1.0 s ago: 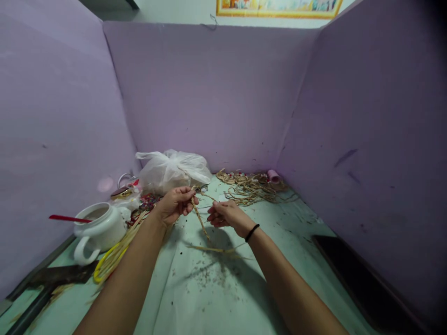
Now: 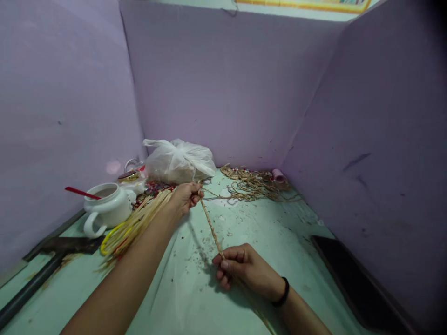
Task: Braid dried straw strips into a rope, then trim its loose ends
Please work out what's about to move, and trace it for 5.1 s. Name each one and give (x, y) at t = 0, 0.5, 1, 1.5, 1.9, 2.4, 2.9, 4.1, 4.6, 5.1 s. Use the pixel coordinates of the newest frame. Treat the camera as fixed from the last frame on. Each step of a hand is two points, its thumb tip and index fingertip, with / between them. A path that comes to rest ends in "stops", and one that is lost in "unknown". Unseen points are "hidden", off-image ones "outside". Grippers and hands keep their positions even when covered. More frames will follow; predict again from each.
braided straw rope: (208, 220) (209, 231) (220, 214) (218, 209) stops
bundle of dried straw strips: (141, 223) (141, 223) (141, 223) (169, 210) (158, 230) (166, 227) (166, 227) (151, 165) (196, 174) (192, 177)
white knotted plastic bag: (180, 161) (180, 161) (180, 161) (180, 161) (180, 161) (180, 161) (180, 161) (180, 161) (178, 155) (175, 149)
left hand: (201, 186)/(201, 187) (204, 197)/(204, 197) (212, 198)/(212, 203) (174, 205)/(169, 199) (195, 212)/(179, 202) (144, 215)/(145, 214) (154, 204)/(148, 211) (156, 172)/(158, 163) (188, 183)/(195, 178) unknown
right hand: (219, 262)/(215, 266) (210, 284)/(209, 291) (222, 243)/(219, 243) (223, 242)/(221, 240) (222, 245)/(221, 242) (221, 244)/(220, 244) (224, 239)/(222, 239) (192, 177)/(188, 170) unknown

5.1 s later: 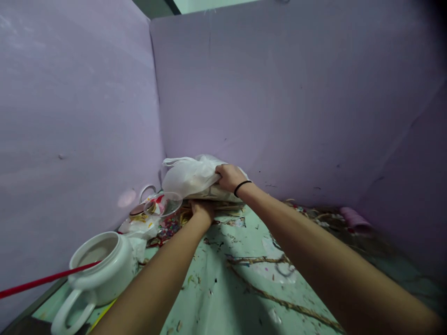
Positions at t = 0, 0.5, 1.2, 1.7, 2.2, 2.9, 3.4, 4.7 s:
braided straw rope: (263, 293) (263, 293) (263, 293) (263, 293) (270, 286) outside outside outside
red and yellow handled scissors: (102, 317) (102, 317) outside outside hidden hidden hidden hidden
white knotted plastic bag: (199, 178) (203, 189) (206, 199) stops
right hand: (220, 179)/(216, 176) (225, 202)/(220, 199) (278, 270)/(266, 268) (268, 272)/(251, 254) outside/(368, 328) outside unknown

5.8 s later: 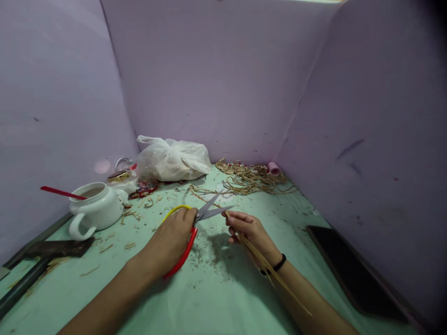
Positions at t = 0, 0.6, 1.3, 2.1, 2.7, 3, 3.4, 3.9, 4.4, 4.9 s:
braided straw rope: (222, 211) (215, 210) (221, 214) (222, 221) (221, 219) (215, 213) (199, 232) (204, 240) (204, 239) (223, 222)
red and yellow handled scissors: (195, 220) (200, 228) (195, 221) (196, 223) (195, 226) (192, 222) (178, 217) (186, 219) (186, 220) (198, 223)
left hand: (190, 229)/(200, 219) (193, 231)/(200, 224) (189, 227)/(195, 224) (189, 228)/(196, 224) (188, 230)/(195, 229) (190, 227)/(193, 227) (194, 214)/(187, 210) (202, 222)/(195, 213) (203, 222)/(196, 213) (195, 230)/(202, 222)
right hand: (227, 220)/(223, 216) (220, 228)/(218, 225) (223, 224)/(220, 218) (221, 229)/(215, 220) (222, 229)/(215, 220) (221, 228)/(216, 218) (208, 261)/(206, 256) (208, 246)/(202, 244) (206, 257)/(207, 249) (222, 226)/(221, 222)

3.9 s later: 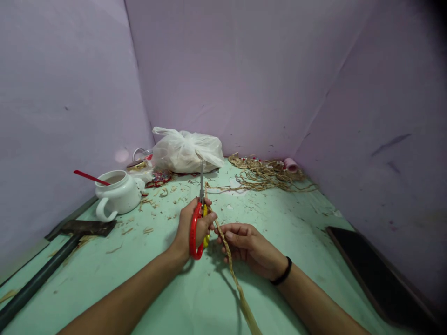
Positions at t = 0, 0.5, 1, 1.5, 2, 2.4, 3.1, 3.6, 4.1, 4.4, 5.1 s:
braided straw rope: (219, 231) (220, 230) (239, 214) stops
red and yellow handled scissors: (201, 209) (202, 210) (213, 215) (213, 215) (214, 219) (215, 217) stops
left hand: (217, 214)/(210, 205) (219, 213)/(211, 204) (210, 221)/(217, 214) (208, 218)/(213, 215) (209, 221)/(213, 220) (211, 221)/(217, 215) (212, 222)/(218, 214) (209, 219)/(215, 212) (212, 223)/(221, 210) (210, 222)/(218, 207) (211, 223)/(217, 208)
right hand: (224, 236)/(218, 234) (222, 247)/(222, 240) (239, 218)/(237, 215) (238, 221)/(234, 213) (241, 226)/(236, 219) (242, 227)/(237, 219) (240, 225)/(236, 215) (240, 226)/(236, 215) (245, 220)/(246, 215) (242, 223)/(242, 215) (240, 222)/(240, 214)

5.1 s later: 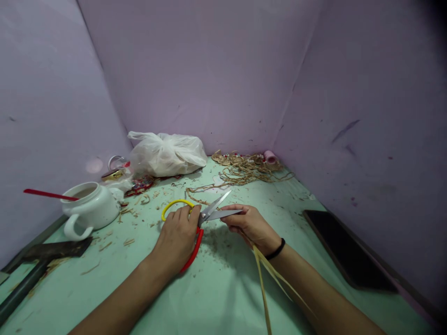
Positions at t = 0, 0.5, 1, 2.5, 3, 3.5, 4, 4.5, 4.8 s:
braided straw rope: (219, 210) (218, 210) (220, 213) (219, 207) (223, 207) (224, 207) (221, 201) (221, 205) (218, 211)
left hand: (194, 224)/(200, 208) (193, 225)/(199, 215) (192, 226)/(197, 222) (187, 225)/(193, 216) (190, 226)/(194, 222) (188, 228)/(194, 224) (186, 222)/(191, 219) (188, 222)/(194, 210) (189, 222)/(195, 208)
right hand: (220, 219)/(221, 211) (219, 220)/(217, 213) (219, 219)/(220, 214) (222, 213)/(221, 214) (223, 210)/(221, 208) (223, 210)/(222, 208) (225, 213)/(226, 208) (224, 210)/(224, 209) (220, 215)/(223, 219)

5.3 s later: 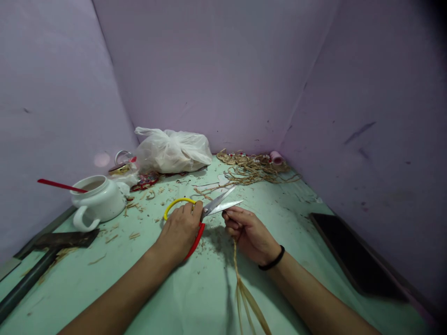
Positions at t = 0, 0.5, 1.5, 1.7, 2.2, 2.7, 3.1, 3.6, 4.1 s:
braided straw rope: (223, 211) (221, 209) (224, 213) (224, 213) (224, 214) (223, 214) (215, 208) (203, 222) (206, 225)
red and yellow handled scissors: (202, 214) (196, 210) (203, 214) (204, 215) (204, 217) (204, 218) (187, 206) (188, 199) (192, 198)
left hand: (194, 219)/(201, 211) (190, 219)/(199, 213) (195, 219)/(202, 205) (195, 219)/(202, 209) (195, 223)/(202, 217) (195, 223)/(202, 218) (196, 208)/(196, 203) (205, 205)/(198, 199) (207, 206)/(201, 199)
right hand: (227, 214)/(229, 217) (227, 220)/(225, 214) (224, 216)/(225, 216) (224, 217)/(227, 218) (224, 216)/(226, 216) (224, 215)/(225, 215) (219, 223)/(218, 218) (204, 240)/(203, 245) (209, 230)/(205, 232)

